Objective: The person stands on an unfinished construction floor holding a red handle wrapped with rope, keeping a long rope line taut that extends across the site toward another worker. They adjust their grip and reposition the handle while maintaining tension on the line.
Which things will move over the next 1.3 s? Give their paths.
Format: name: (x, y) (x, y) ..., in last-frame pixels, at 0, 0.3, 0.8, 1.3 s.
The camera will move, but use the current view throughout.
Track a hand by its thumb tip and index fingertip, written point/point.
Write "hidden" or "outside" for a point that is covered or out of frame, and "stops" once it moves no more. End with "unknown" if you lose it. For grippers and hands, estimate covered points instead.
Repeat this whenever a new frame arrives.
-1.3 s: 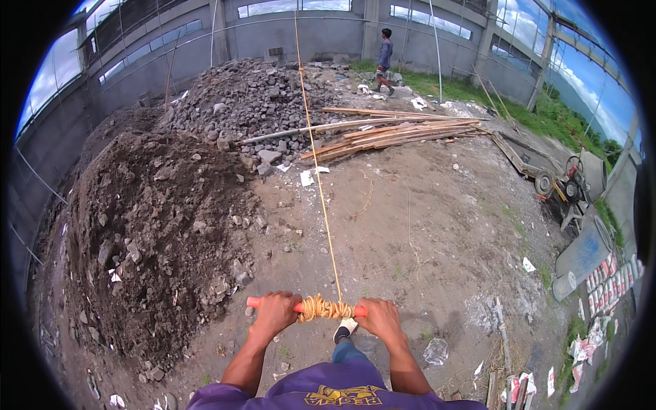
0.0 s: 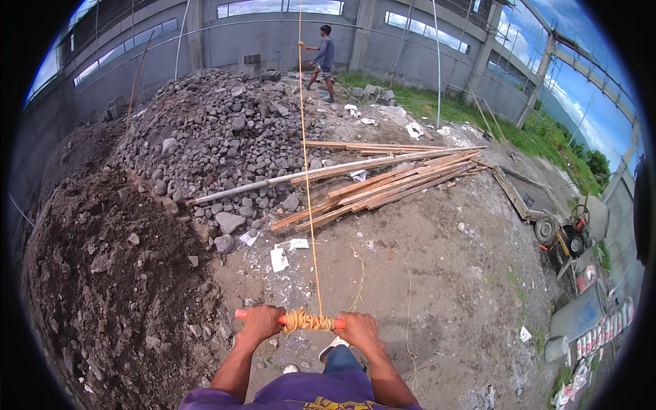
red handle wrapped with orange rope: (299, 321) (322, 279) (326, 253) (322, 244)
left hand: (280, 322)/(278, 318) (301, 284)/(297, 281) (309, 260)/(306, 255) (306, 247)/(305, 245)
right hand: (337, 328)/(344, 323) (350, 284)/(352, 282) (354, 256)/(356, 254) (347, 250)/(353, 252)

